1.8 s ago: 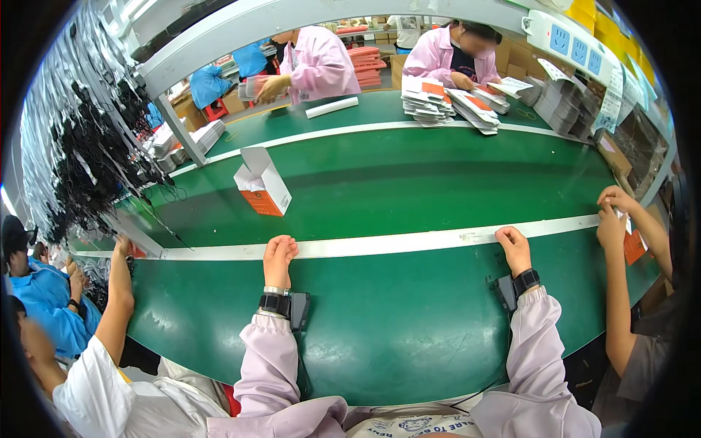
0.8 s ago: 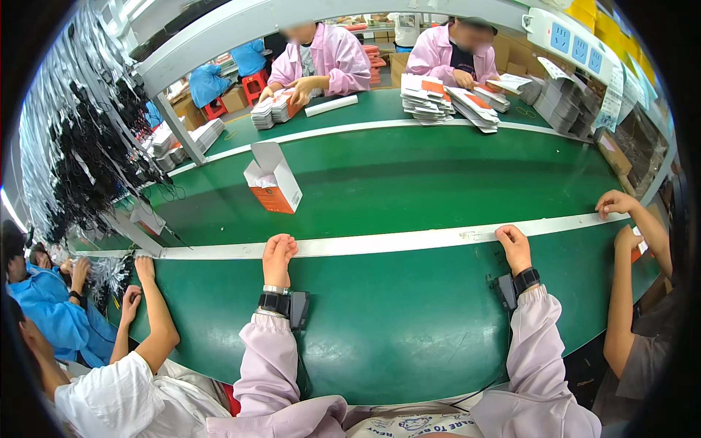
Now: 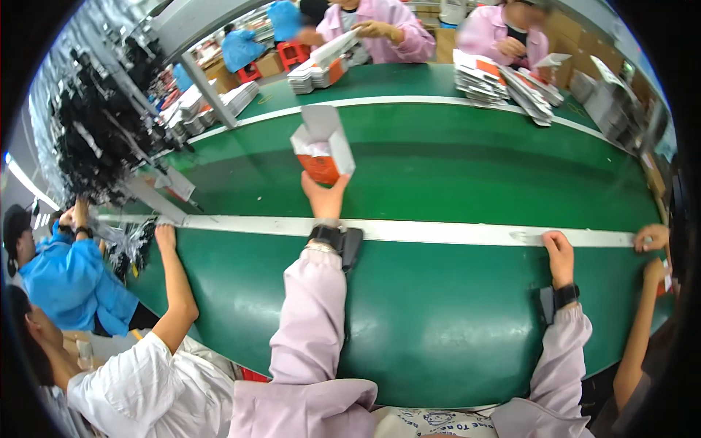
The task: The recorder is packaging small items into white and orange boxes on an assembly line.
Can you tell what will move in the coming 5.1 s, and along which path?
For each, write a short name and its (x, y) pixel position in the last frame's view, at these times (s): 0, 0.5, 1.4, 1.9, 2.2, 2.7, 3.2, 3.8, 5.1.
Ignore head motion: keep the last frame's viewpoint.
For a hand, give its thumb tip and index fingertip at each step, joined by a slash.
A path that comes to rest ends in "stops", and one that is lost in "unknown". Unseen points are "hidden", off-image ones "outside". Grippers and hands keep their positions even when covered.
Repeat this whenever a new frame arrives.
white and orange box: (323, 152) (316, 163) (514, 278) (518, 286) (508, 280) (505, 282) (502, 285) (492, 286) (600, 249)
left hand: (342, 175)/(303, 171) (357, 177)/(311, 167) (430, 234)/(444, 222) (452, 260)/(451, 225) (446, 253)/(443, 226) (455, 261)/(451, 225) (448, 262)/(449, 252) (462, 275)/(460, 253) (315, 206)/(317, 202)
right hand: (546, 237)/(545, 239) (551, 237)/(550, 240) (495, 254)/(487, 234) (490, 269)/(492, 233) (484, 275)/(504, 233) (479, 279)/(492, 257) (478, 290)/(495, 268) (472, 293)/(478, 275) (605, 253)/(611, 253)

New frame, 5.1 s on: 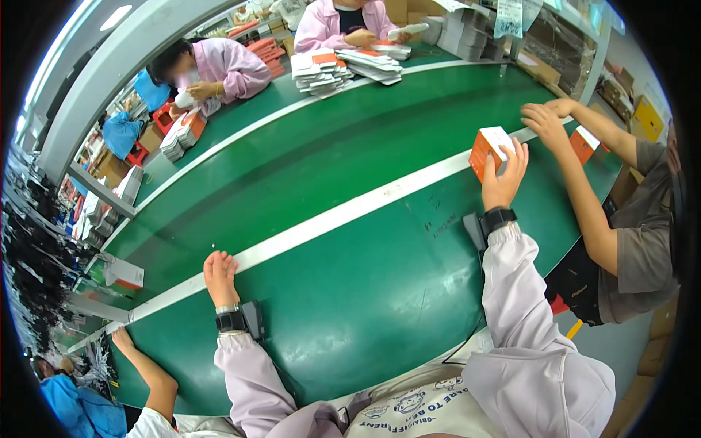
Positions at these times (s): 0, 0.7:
white and orange box: (492, 153) (520, 147)
right hand: (497, 154)/(503, 151) (427, 191)/(428, 192)

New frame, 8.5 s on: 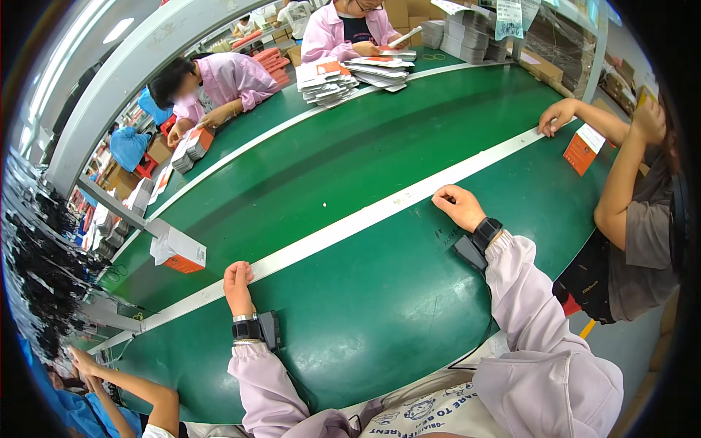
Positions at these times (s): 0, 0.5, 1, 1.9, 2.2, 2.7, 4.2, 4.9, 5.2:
white and orange box: (180, 252) (180, 252) (180, 252) (191, 239) (190, 245) (348, 248) (393, 269) stops

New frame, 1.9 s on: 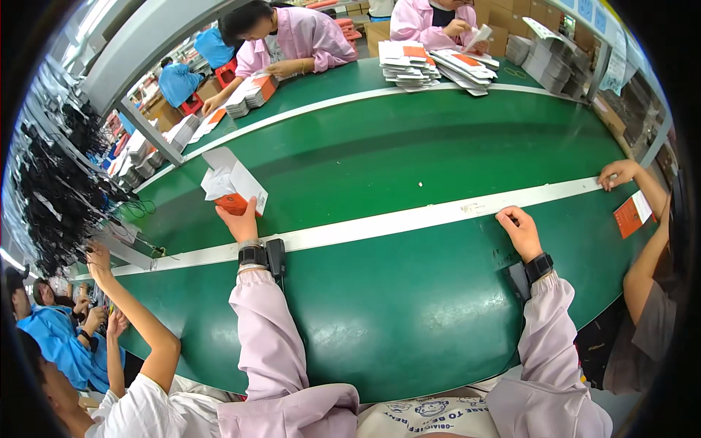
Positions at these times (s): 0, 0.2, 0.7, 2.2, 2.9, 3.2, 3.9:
white and orange box: (234, 188) (232, 195) (439, 249) (492, 287) (486, 286) (488, 287) (565, 208)
left hand: (251, 197)/(218, 205) (254, 203)/(221, 205) (409, 265)/(367, 230) (419, 264)/(420, 248) (432, 269)/(427, 253) (426, 263)/(423, 249) (311, 217)/(308, 215)
right hand: (500, 216)/(500, 218) (496, 214)/(496, 217) (425, 268)/(443, 235) (443, 277)/(449, 256) (446, 278)/(447, 263) (445, 283)/(449, 271) (540, 200)/(548, 193)

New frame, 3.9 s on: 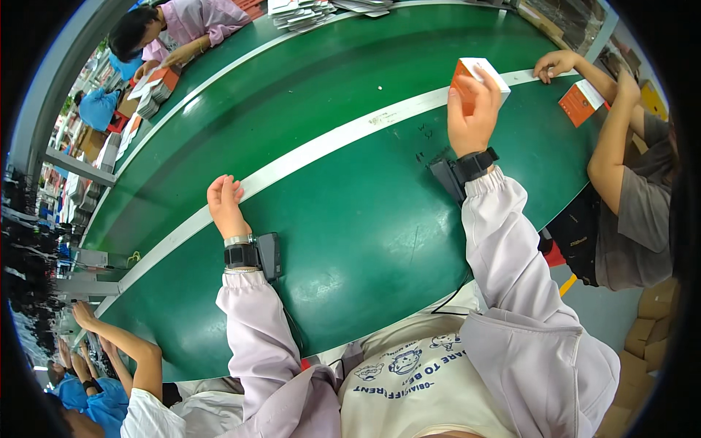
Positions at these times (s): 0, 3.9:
right hand: (454, 90)/(460, 80) (395, 135)/(396, 134)

